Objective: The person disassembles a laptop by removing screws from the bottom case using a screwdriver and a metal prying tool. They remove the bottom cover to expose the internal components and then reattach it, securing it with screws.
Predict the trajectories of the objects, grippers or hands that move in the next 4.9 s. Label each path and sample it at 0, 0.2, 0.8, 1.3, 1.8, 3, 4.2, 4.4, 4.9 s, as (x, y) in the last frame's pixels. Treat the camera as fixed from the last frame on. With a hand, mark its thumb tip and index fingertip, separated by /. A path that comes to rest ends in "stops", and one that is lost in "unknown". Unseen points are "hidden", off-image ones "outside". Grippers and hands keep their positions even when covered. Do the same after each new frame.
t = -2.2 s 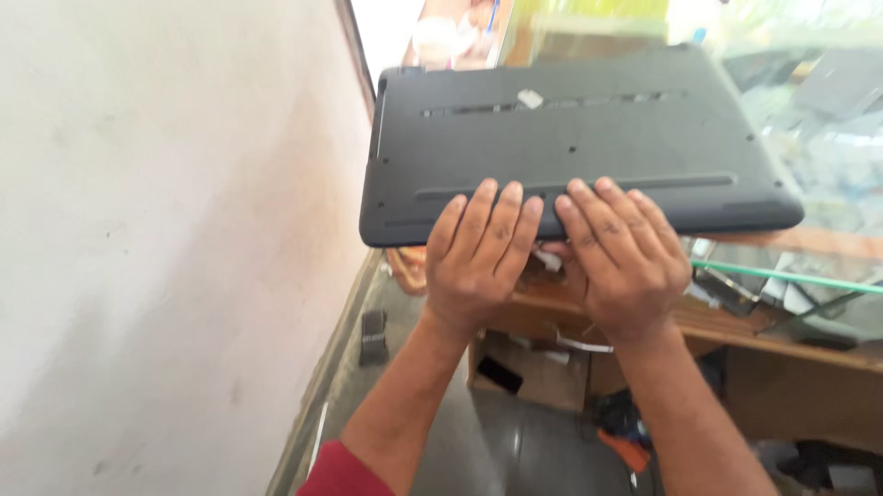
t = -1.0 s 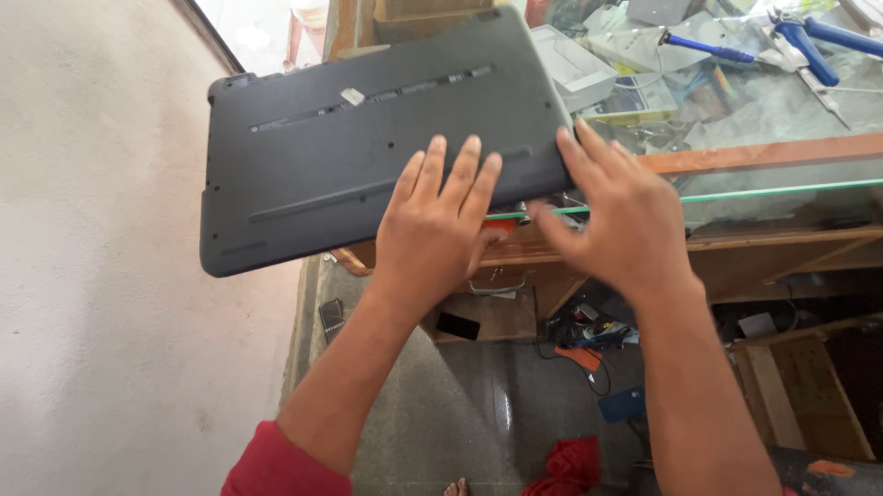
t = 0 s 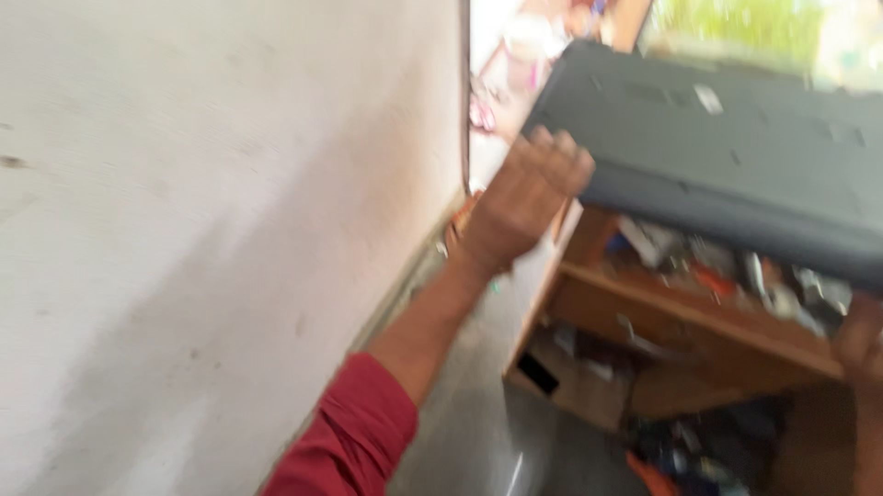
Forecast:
dark gray laptop: (717, 158) (737, 147) (860, 77) outside outside outside outside outside outside
left hand: (561, 180)/(578, 151) (570, 194)/(586, 165) (649, 164)/(674, 125) outside outside outside outside outside outside
right hand: (799, 255)/(837, 231) (729, 238)/(731, 220) (702, 187)/(731, 151) outside outside outside outside outside outside

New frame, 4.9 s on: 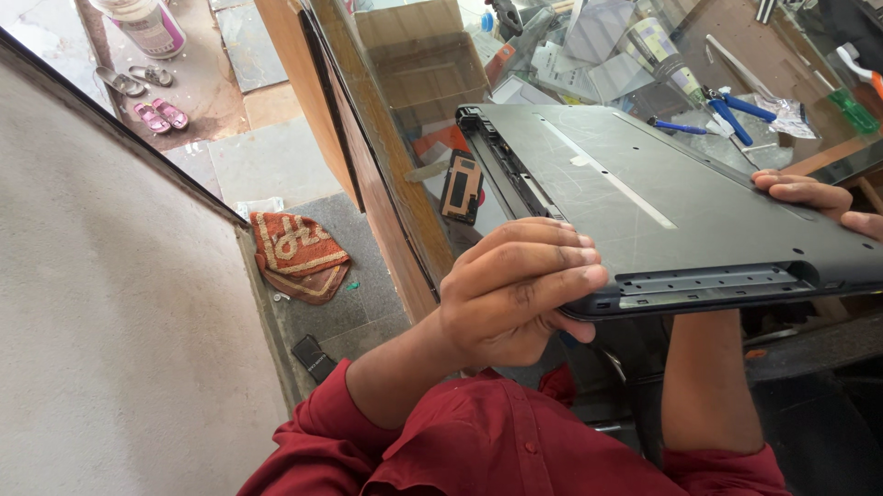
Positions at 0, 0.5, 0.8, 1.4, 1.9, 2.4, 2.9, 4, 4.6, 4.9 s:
dark gray laptop: (660, 209) (654, 207) (652, 208) (661, 193) (664, 182) (681, 175) (663, 187) (613, 215) (621, 203) (627, 200)
left hand: (599, 339)/(594, 284) (594, 336)/(593, 283) (580, 316)/(575, 244) (731, 339)/(731, 267) (784, 321)/(807, 276) (814, 317)/(846, 268) (605, 237)/(616, 165) (371, 290)/(429, 224) (374, 279)/(428, 224) (388, 273)/(437, 226)
right hand: (771, 253)/(825, 208) (763, 253)/(822, 212) (751, 253)/(812, 216) (696, 298)/(767, 260) (729, 282)/(784, 256) (742, 275)/(815, 245) (755, 281)/(832, 268) (748, 219)/(767, 202) (596, 274)/(625, 234) (580, 249)/(591, 225)

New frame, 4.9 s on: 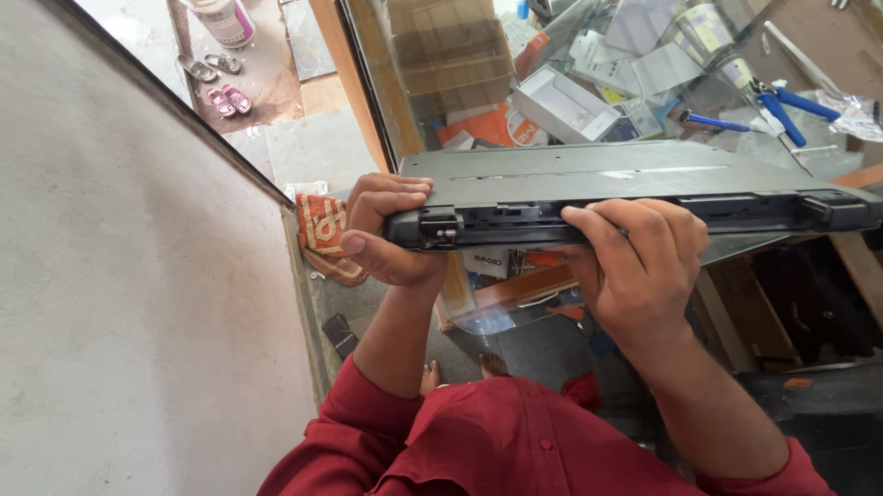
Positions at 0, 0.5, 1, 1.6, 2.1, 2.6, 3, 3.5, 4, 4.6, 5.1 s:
dark gray laptop: (607, 186) (609, 184) (611, 178) (566, 178) (565, 178) (559, 177) (558, 173) (568, 168) (579, 165) (564, 172) (529, 176)
left hand: (350, 244)/(417, 205) (485, 221)/(483, 188) (488, 228)/(494, 191) (433, 227)/(448, 190) (486, 220)/(488, 174) (506, 194)/(507, 177) (447, 203)/(450, 174) (448, 221)/(453, 193) (466, 227)/(472, 208) (468, 235)/(473, 209) (444, 273)/(441, 251)
right hand: (559, 237)/(573, 212) (565, 221)/(576, 211) (543, 230)/(548, 196) (618, 216)/(621, 183) (649, 206)/(650, 183) (680, 207)/(705, 185) (695, 207)/(704, 188) (674, 200)/(700, 184) (520, 234)/(514, 196) (517, 218)/(510, 195) (531, 228)/(532, 214)

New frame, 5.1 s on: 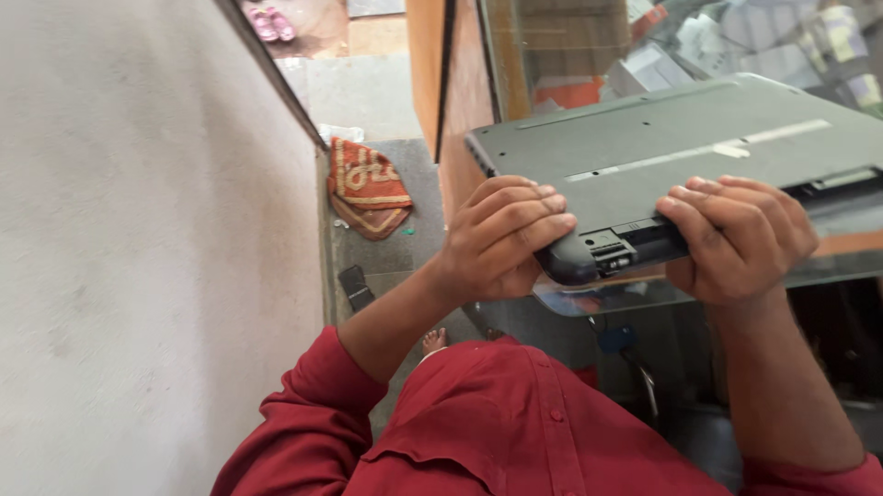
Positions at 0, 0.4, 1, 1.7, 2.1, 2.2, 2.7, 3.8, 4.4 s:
dark gray laptop: (683, 158) (703, 166) (737, 175) (756, 164) (772, 191) (764, 187) (667, 182) (625, 202) (631, 188)
left hand: (554, 243)/(568, 220) (687, 307)/(692, 232) (745, 311)/(784, 247) (795, 321)/(832, 267) (606, 224)/(629, 199) (590, 218)/(613, 198) (550, 246)/(557, 234) (547, 328)/(523, 291) outside
right hand: (665, 214)/(664, 200) (735, 266)/(776, 198) (747, 361)/(782, 279) (812, 384)/(854, 298) (875, 403)/outside (872, 398)/outside (743, 345)/(757, 344) (686, 352)/(686, 360) (663, 354)/(687, 350)

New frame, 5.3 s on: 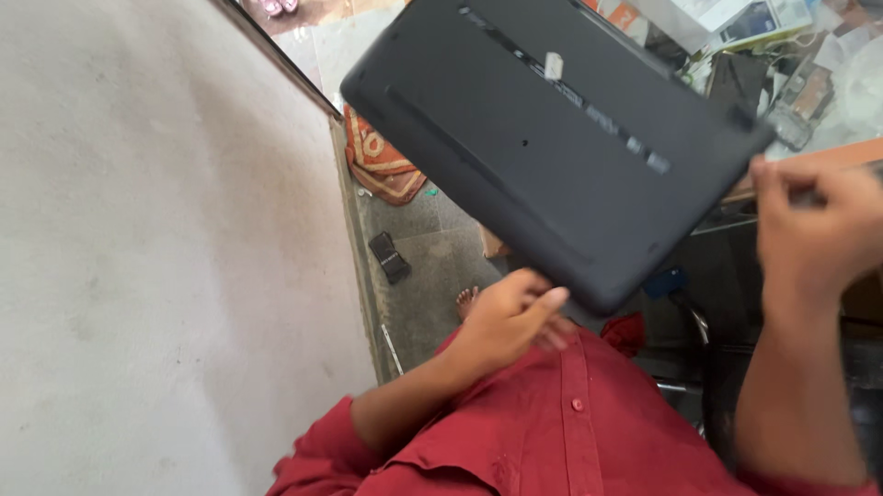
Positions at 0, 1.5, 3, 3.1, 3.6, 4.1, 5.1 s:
dark gray laptop: (559, 124) (589, 107) outside outside outside outside (720, 41)
left hand: (562, 292)/(559, 295) (407, 166)/(396, 144) (540, 227)/(538, 209) (534, 230)/(534, 198) (594, 183)/(574, 165) (623, 143)/(568, 69) (600, 137)/(582, 13)
right hand: (764, 188)/(777, 183) (738, 215)/(750, 171) (726, 273)/(716, 251) (713, 287)/(689, 258) outside/(881, 154) (749, 146)/(792, 49) (757, 289)/(750, 222)

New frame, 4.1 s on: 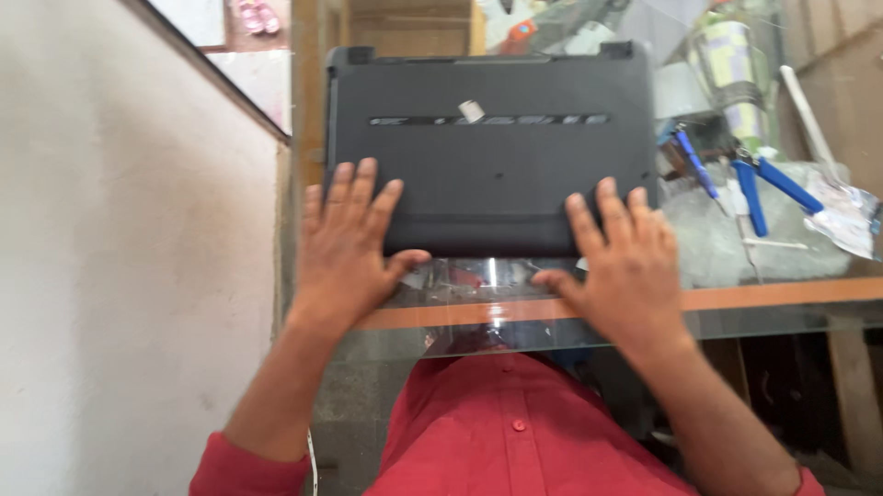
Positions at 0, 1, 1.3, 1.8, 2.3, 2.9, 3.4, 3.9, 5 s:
dark gray laptop: (494, 152) (474, 197) (476, 186) (473, 188) (467, 199) (474, 194) (450, 190) (457, 172) (469, 168)
small white cap holding screws: (511, 275) (511, 275) (511, 275) (511, 275) hidden hidden (609, 422) (676, 261) (701, 227)
left hand: (429, 255)/(393, 179) (412, 245)/(399, 136) (375, 192)/(333, 112) (423, 289)/(363, 214) (399, 274)/(339, 225) (401, 257)/(342, 213) (397, 270)/(339, 214) (443, 289)/(424, 263) (638, 259)/(645, 215)
right hand: (537, 277)/(578, 200) (502, 417)/(504, 355) (547, 349)/(536, 325) (604, 170)/(624, 126) (544, 400)/(540, 387) (538, 312)/(535, 306) (618, 454)/(623, 434) (679, 283)/(689, 272) (704, 248)/(704, 209)

